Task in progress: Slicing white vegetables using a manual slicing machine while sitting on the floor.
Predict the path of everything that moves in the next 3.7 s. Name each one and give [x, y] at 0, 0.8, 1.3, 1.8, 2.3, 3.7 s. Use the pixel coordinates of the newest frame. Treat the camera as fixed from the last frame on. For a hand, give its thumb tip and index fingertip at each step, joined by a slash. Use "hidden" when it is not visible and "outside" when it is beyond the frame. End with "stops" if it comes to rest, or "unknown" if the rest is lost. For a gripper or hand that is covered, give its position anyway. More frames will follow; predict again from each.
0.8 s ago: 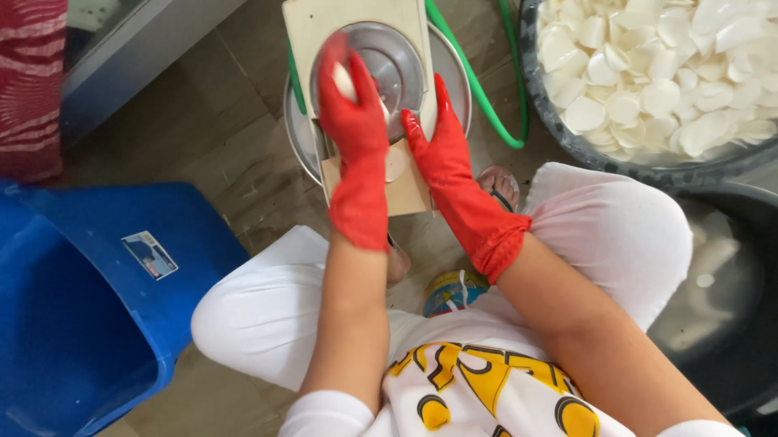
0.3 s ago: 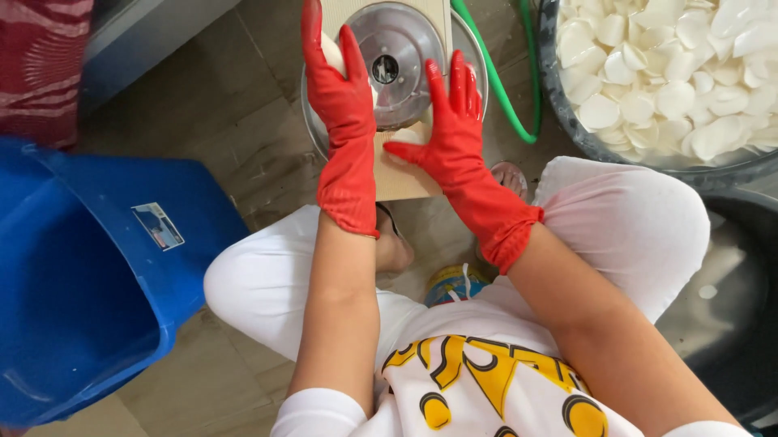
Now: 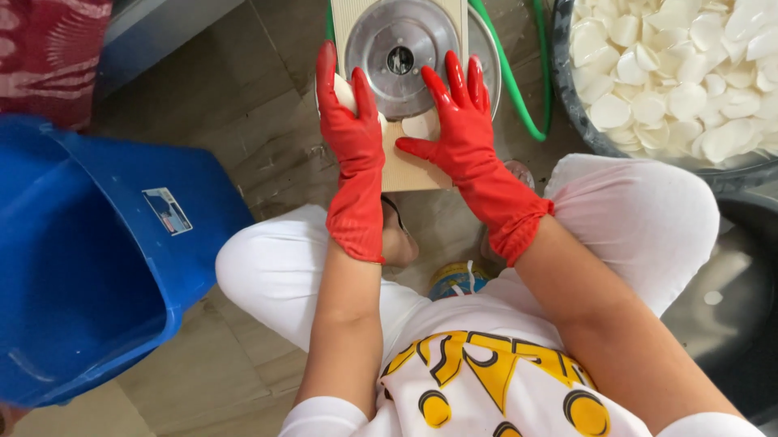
peeled white vegetable piece: [348, 96] [396, 29] [394, 36] [394, 37] [392, 45] [400, 75]
left hand: [362, 76]/[330, 52] [403, 6]/outside [399, 12]/outside [397, 12]/outside [397, 21]/[385, 5] [407, 53]/[398, 39]
right hand: [403, 146]/[424, 70] [436, 98]/[474, 54] [437, 98]/[473, 55] [439, 97]/[475, 54] [439, 97]/[473, 55] [433, 86]/[473, 53]

